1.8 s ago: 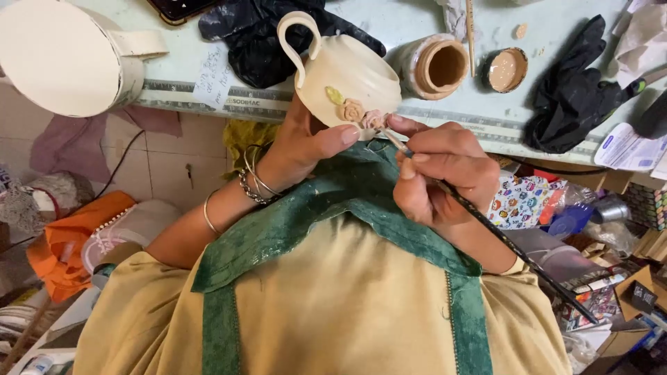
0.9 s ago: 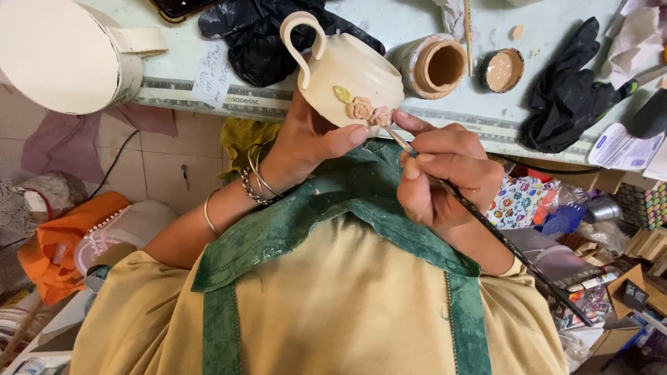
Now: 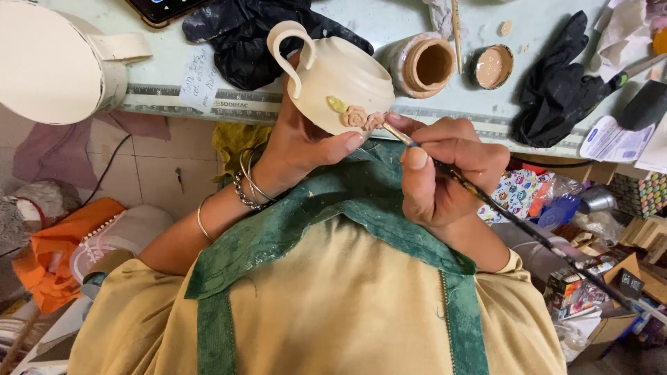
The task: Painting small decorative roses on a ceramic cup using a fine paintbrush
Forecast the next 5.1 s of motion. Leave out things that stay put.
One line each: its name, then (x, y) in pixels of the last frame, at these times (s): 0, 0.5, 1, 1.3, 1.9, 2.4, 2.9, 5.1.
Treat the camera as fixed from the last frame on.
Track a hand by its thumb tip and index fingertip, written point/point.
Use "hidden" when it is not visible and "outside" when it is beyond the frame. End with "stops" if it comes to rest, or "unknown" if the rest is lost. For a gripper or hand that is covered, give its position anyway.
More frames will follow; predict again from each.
fine black-handled paintbrush: (505, 214) (521, 207) (514, 215) (508, 221) (491, 221) (490, 225) (535, 161) outside
left hand: (355, 141)/(324, 54) (365, 147)/(321, 52) (363, 147)/(321, 52) (365, 143)/(318, 49) (360, 141)/(313, 45) (359, 136)/(320, 49) (346, 137)/(326, 61) (347, 144)/(341, 80)
right hand: (413, 150)/(407, 154) (426, 150)/(414, 158) (415, 162)/(420, 160) (415, 157)/(407, 163) (409, 158)/(402, 164) (407, 160)/(405, 162) (533, 131)/(563, 67) unknown

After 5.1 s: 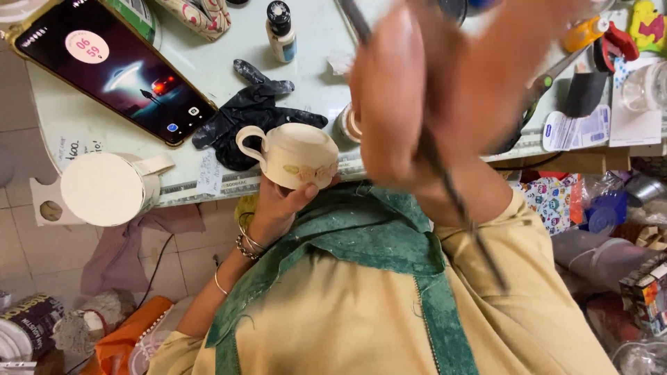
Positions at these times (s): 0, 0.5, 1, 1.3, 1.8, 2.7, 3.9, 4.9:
fine black-handled paintbrush: (422, 135) (418, 165) (421, 146) (387, 173) (405, 203) (401, 217) (407, 173) (404, 175)
left hand: (315, 189)/(304, 145) (318, 186)/(309, 142) (316, 185)/(313, 149) (302, 178)/(300, 145) (298, 175)/(298, 147) (299, 175)/(296, 142) (306, 185)/(295, 145) (299, 183)/(293, 142)
right hand: (371, 6)/(361, 88) (409, 70)/(419, 90) (429, 13)/(449, 17) (361, 156)/(367, 149) (344, 186)/(351, 181) (336, 194)/(342, 190) (345, 164)/(345, 178) (346, 164)/(348, 174)

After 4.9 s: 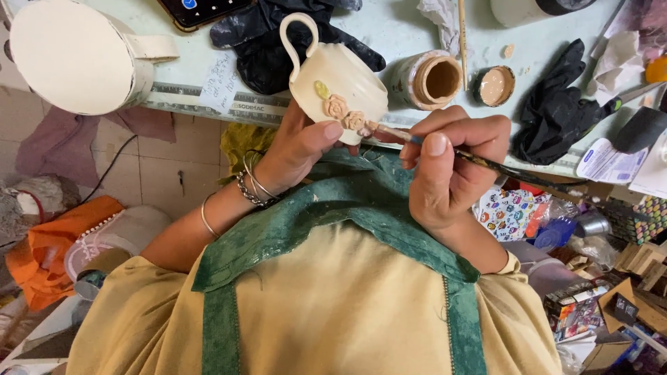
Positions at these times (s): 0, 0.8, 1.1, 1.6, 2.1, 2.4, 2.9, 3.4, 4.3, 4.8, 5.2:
cream ceramic cup with roses: (338, 92) (343, 95) (342, 95) (348, 93) (347, 87) (349, 89) (354, 89) (356, 92) (360, 95) (363, 99) (366, 99)
fine black-handled paintbrush: (511, 171) (545, 180) (577, 155) (533, 144) (492, 187) (485, 188) (480, 203) (488, 212) (514, 223) (500, 218) (495, 225)
left hand: (342, 131)/(347, 77) (339, 129)/(348, 81) (329, 125)/(354, 95) (344, 131)/(359, 73) (330, 99)/(366, 81) (332, 102)/(359, 78) (339, 110)/(355, 68) (343, 116)/(357, 68) (352, 131)/(350, 66) (369, 123)/(347, 88) (375, 123)/(343, 92)
right hand: (437, 132)/(426, 144) (480, 135)/(480, 138) (531, 106)/(532, 105) (489, 91)/(488, 89) (429, 145)/(422, 144) (407, 144)/(411, 136) (401, 150)/(406, 142) (407, 151)/(413, 147) (421, 154)/(413, 162) (428, 153)/(425, 154) (428, 159)/(427, 163)

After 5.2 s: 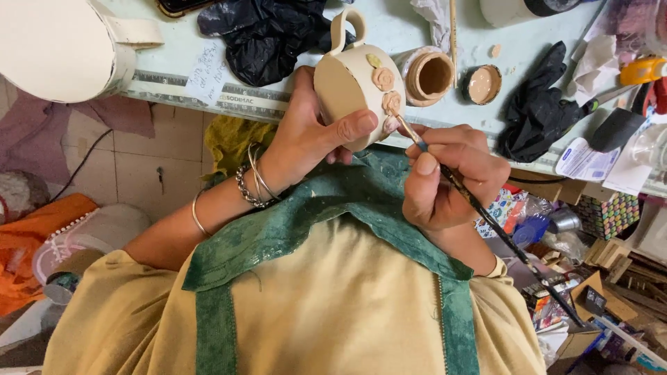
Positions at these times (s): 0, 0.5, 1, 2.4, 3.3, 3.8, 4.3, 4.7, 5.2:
cream ceramic cup with roses: (360, 94) (363, 95) (361, 95) (362, 95) (344, 89) (342, 89) (344, 88) (349, 86) (349, 90)
fine black-handled paintbrush: (490, 219) (486, 218) (485, 217) (491, 227) (467, 235) (461, 240) (464, 240) (487, 230) (480, 230)
left hand: (370, 118)/(335, 87) (375, 122)/(335, 90) (375, 124)/(334, 88) (374, 131)/(338, 88) (373, 142)/(303, 52) (379, 141)/(302, 54) (380, 141)/(303, 55) (359, 144)/(327, 48) (357, 147)/(329, 48)
right hand: (424, 154)/(422, 158) (426, 151)/(420, 155) (430, 152)/(415, 157) (441, 164)/(429, 171) (412, 167)/(408, 175) (406, 163)/(404, 175) (407, 166)/(406, 173) (435, 172)/(420, 180) (416, 168)/(407, 179)

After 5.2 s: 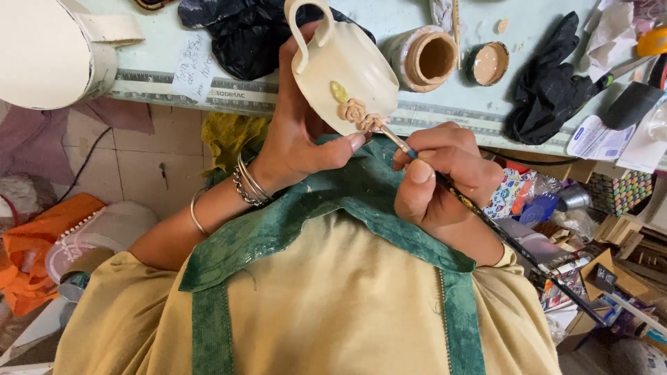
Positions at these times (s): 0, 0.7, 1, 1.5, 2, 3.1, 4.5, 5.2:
fine black-handled paintbrush: (492, 225) (500, 219) (504, 218) (511, 218) (511, 220) (525, 216) (500, 201) (509, 191)
left hand: (357, 139)/(322, 32) (354, 139)/(322, 34) (354, 138)/(323, 34) (353, 139)/(325, 34) (354, 139)/(324, 35) (356, 139)/(323, 33) (359, 140)/(324, 47) (366, 138)/(329, 41)
right hand: (421, 161)/(411, 172) (426, 154)/(410, 170) (431, 154)/(412, 167) (431, 154)/(412, 167) (430, 153)/(413, 165) (436, 150)/(418, 161) (427, 152)/(413, 164) (429, 152)/(412, 161)

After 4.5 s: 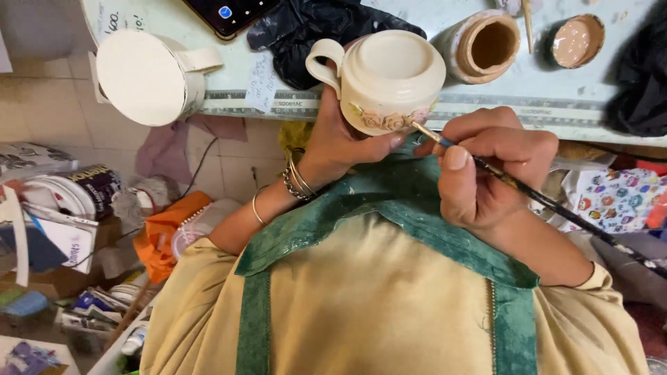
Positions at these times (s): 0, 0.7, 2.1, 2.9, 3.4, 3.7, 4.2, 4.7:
cream ceramic cup with roses: (391, 83) (388, 83) (368, 76) (371, 76) (375, 73) (368, 68) (377, 63) (382, 65)
fine black-handled paintbrush: (547, 201) (554, 189) (553, 212) (561, 220) (562, 220) (613, 192) (581, 134) (558, 175)
left hand: (397, 137)/(363, 48) (402, 135)/(363, 43) (408, 107)/(316, 62) (408, 120)/(320, 51) (410, 112)/(316, 41) (407, 111)/(322, 29) (388, 123)/(347, 44) (386, 117)/(361, 42)
right hand: (454, 146)/(447, 160) (453, 146)/(446, 157) (462, 142)/(446, 162) (455, 147)/(453, 163) (456, 149)/(455, 167) (527, 109)/(518, 125) (511, 66)/(516, 75) (519, 116)/(517, 101)

